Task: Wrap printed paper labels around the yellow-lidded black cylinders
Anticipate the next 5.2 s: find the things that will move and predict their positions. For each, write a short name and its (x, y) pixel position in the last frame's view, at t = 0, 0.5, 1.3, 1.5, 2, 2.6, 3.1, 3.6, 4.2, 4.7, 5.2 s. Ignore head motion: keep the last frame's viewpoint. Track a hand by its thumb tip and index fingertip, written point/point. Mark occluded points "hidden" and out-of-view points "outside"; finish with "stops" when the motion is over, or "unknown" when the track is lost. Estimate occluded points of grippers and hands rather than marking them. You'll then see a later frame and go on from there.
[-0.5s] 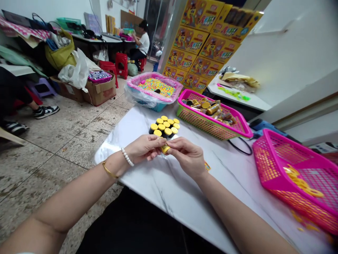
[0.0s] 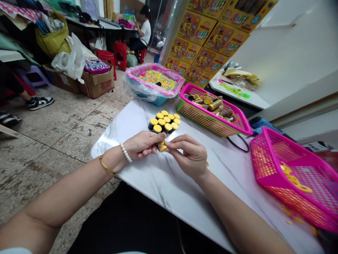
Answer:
yellow-lidded cylinder with printed label: (162, 146) (160, 148) (181, 125) (229, 102) hidden hidden hidden hidden hidden hidden hidden
printed yellow paper label: hidden hidden hidden hidden (192, 154) (167, 151) (166, 157) (160, 160) (158, 157) (149, 154) (145, 146)
left hand: (169, 132)/(160, 148) (167, 132)/(158, 148) (176, 144)/(165, 155) (177, 151)/(164, 156) (173, 151)/(163, 154) (169, 146)/(160, 154) (157, 154)/(155, 161) (158, 161)/(157, 160) (159, 163)/(159, 162) (152, 153)/(144, 159) (139, 145)/(142, 145)
right hand: (167, 147)/(165, 148) (167, 149)/(162, 148) (181, 126)/(185, 126) (228, 97)/(233, 101) (194, 161)/(195, 159) (171, 151)/(175, 137) (166, 149)/(167, 164) (164, 155)/(165, 168) (163, 155)/(164, 168) (155, 133)/(162, 134) (165, 135)/(164, 126)

